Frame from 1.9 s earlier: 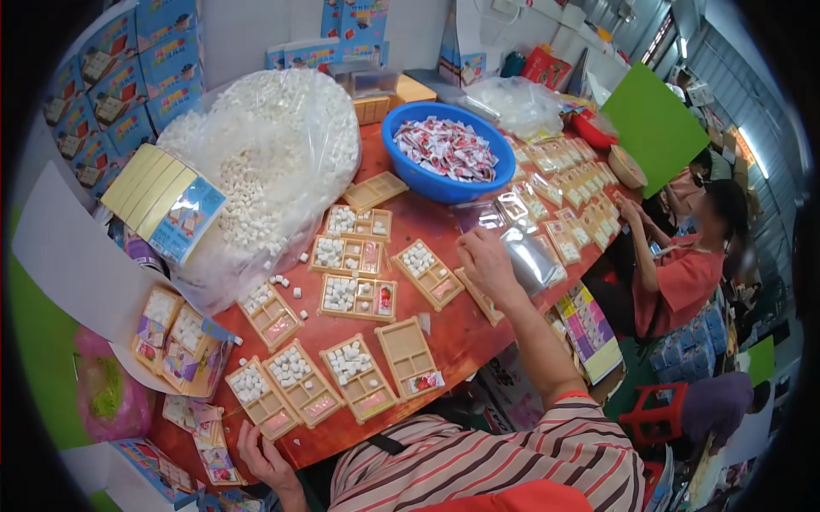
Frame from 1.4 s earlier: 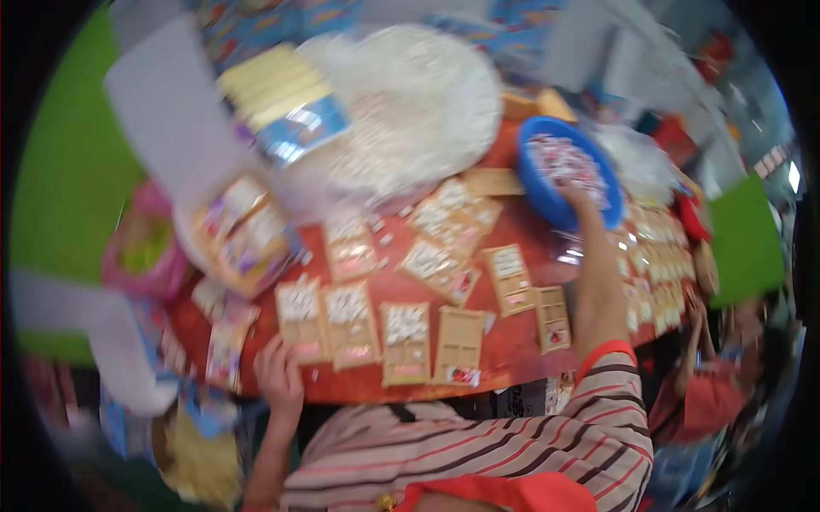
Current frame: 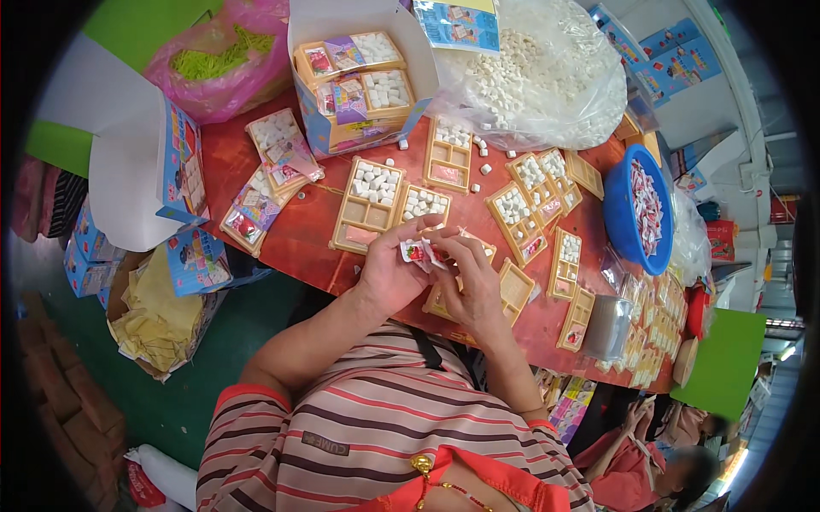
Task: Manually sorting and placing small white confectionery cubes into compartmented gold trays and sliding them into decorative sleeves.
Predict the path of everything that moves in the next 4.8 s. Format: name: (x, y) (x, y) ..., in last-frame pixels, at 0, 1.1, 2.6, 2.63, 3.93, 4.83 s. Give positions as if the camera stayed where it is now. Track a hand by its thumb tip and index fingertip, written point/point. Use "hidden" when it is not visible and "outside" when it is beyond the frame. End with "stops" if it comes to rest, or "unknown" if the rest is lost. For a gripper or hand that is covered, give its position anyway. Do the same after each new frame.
strawberry sauce sachet: (427, 253) (452, 253) (450, 174) stops
strawberry sauce sachet: (415, 251) (431, 241) (420, 268) (419, 269) (406, 263) (404, 260)
strawberry sauce sachet: (414, 251) (412, 274) (394, 297) (394, 297) (362, 297) (380, 275)
strawberry sauce sachet: (414, 252) (410, 278) (390, 304) (390, 304) (363, 310) (377, 294)
left hand: (415, 221)/(440, 215) (420, 249)/(435, 244) (413, 271)/(425, 266) (413, 273)/(425, 268) (366, 268)/(384, 265) (363, 274)/(382, 262)
right hand: (438, 268)/(440, 241) (461, 258)/(459, 234) (436, 262)/(440, 252) (433, 272)/(437, 263) (439, 288)/(427, 269) (393, 289)/(389, 281)

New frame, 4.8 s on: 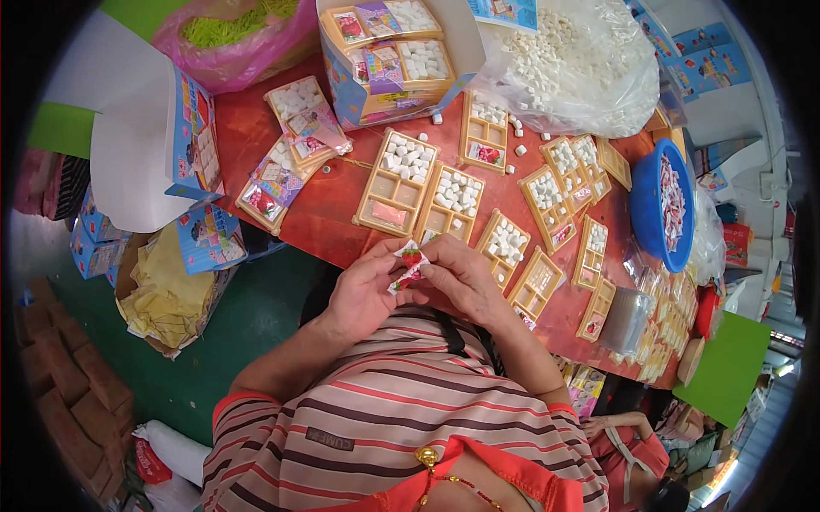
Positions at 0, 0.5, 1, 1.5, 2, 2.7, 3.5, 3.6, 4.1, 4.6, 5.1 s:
strawberry sauce sachet: (410, 257) (405, 252) (406, 249) (388, 211) (378, 205) stops
strawberry sauce sachet: (405, 276) (412, 267) (397, 265) (391, 267) (388, 269) (433, 308) (481, 288) (483, 287) (490, 289) stops
left hand: (391, 255)/(410, 243) (403, 274)/(418, 254) (398, 272)/(415, 243) (379, 273)/(394, 251) (374, 273)/(389, 254) (423, 312)/(427, 308) (431, 301)/(440, 299) (437, 305)/(446, 300) (464, 312)/(484, 304) (438, 294)/(457, 289) (434, 291)/(450, 287)
right hand: (423, 272)/(418, 264) (425, 265)/(423, 261) (408, 262)/(415, 252) (406, 221)/(411, 211) (394, 210)/(397, 195) (451, 317)/(458, 315) (494, 293)/(499, 289) (498, 294)/(503, 289) outside/(666, 509) outside (599, 281)/(606, 279)

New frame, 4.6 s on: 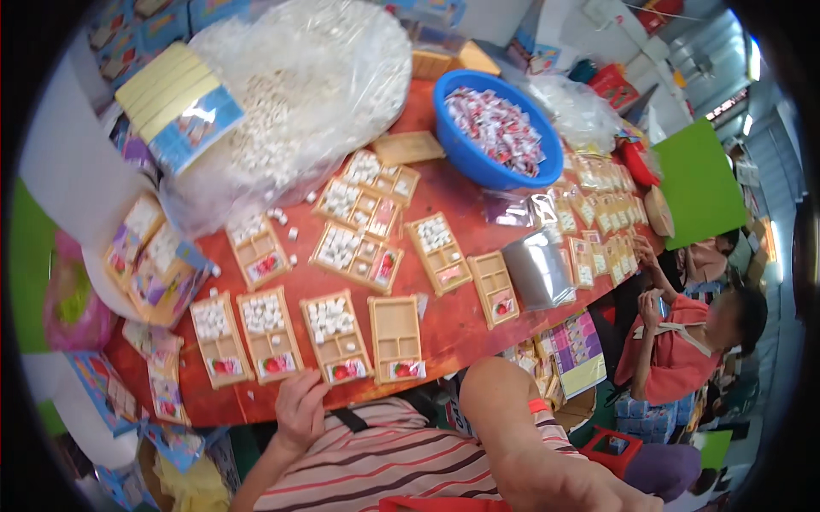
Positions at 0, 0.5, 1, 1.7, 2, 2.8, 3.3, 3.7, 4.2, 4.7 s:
left hand: (318, 396)/(324, 386) (316, 395)/(321, 386) (303, 389)/(310, 383) (362, 397)/(356, 347) (364, 399)/(357, 350) (306, 287)/(282, 240) (294, 285)/(286, 240) (327, 273)/(328, 227) (334, 322)/(343, 281) (308, 400)/(313, 381)
right hand: outside (432, 295)/(436, 288) (468, 353)/(472, 349) (384, 392)/(401, 341) (373, 396)/(378, 345) (353, 292)/(376, 247) (339, 364)/(345, 322) (381, 395)/(384, 367) (467, 373)/(464, 374) (421, 411)/(420, 409)

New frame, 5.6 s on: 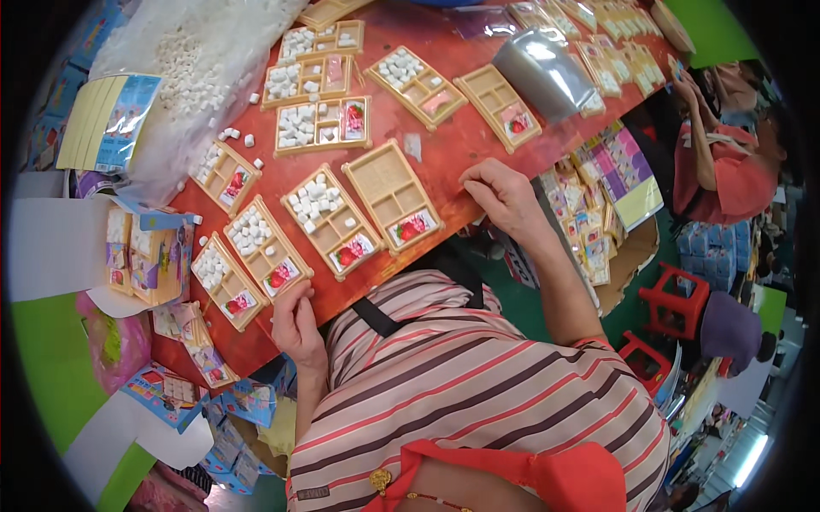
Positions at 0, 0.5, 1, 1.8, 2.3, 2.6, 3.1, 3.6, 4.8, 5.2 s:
clear plastic tray lid: hidden hidden hidden hidden hidden hidden hidden (554, 73) (273, 284) (245, 274)
left hand: (301, 298)/(304, 284) (285, 291)/(288, 275) (269, 282)/(270, 265) (278, 293)/(279, 278) (305, 303)/(309, 283) (342, 298)/(350, 281) (373, 273)/(355, 230) (376, 279)/(367, 238) (253, 321)/(234, 295) (247, 310)/(223, 299)
right hand: (471, 185)/(470, 181) (461, 240)/(458, 237) (395, 228)/(387, 211) (561, 136)/(560, 130) (567, 94)/(571, 93) (575, 96)/(574, 94) (572, 90)/(576, 95) (587, 86)/(587, 86) (278, 248)/(256, 207) (237, 249)/(219, 211)

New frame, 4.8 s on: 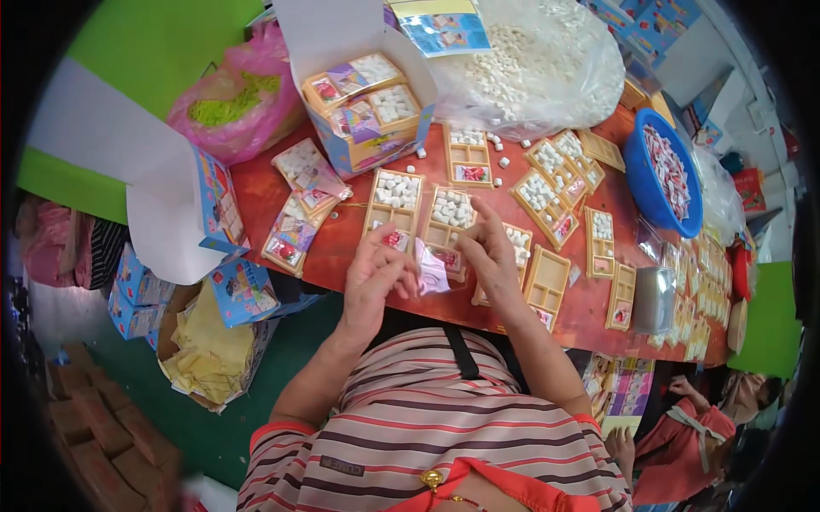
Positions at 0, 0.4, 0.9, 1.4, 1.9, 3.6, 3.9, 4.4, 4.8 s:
gold tray with white cubes: (392, 211) (392, 211) (391, 215) (396, 211) (405, 214) (392, 223) (393, 224) (383, 228) (375, 232)
gold tray with white cubes: (448, 228) (448, 228) (448, 228) (448, 228) (463, 221) (461, 238) stops
clear plastic tray lid: (433, 256) (423, 227) (400, 218) (400, 210) (407, 215) (389, 223) (390, 224) (382, 228) (374, 231)
left hand: (398, 260)/(396, 227) (378, 245)/(375, 217) (381, 256)/(368, 216) (396, 261)/(399, 221) (392, 261)/(401, 232) (395, 221)/(402, 191) (394, 217)/(405, 182) unknown
right hand: (462, 241)/(472, 202) (448, 210)/(457, 173) (427, 206)/(436, 174) (421, 210)/(421, 185) (427, 237)/(426, 216) (633, 306)/(636, 304) (652, 333)/(657, 330) (654, 324)/(652, 327) (656, 324)/(653, 325)

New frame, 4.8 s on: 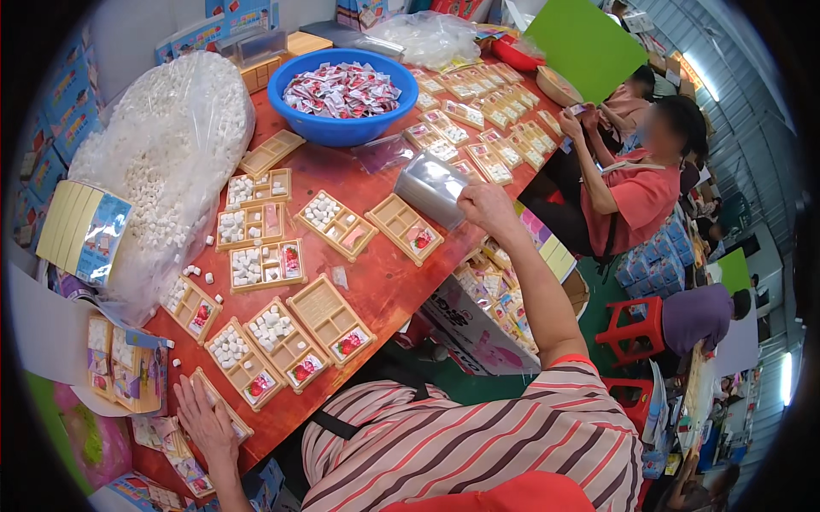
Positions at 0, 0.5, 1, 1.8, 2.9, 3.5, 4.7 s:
clear plastic tray lid: hidden (440, 183) (438, 183) (438, 182) (358, 323) (253, 365) (241, 365)
right hand: (464, 201)/(464, 203) (466, 198)/(466, 199) (464, 200)/(465, 201) (465, 201)/(465, 203) (374, 304)/(375, 315) (283, 378)/(254, 355) (280, 379)/(263, 363)

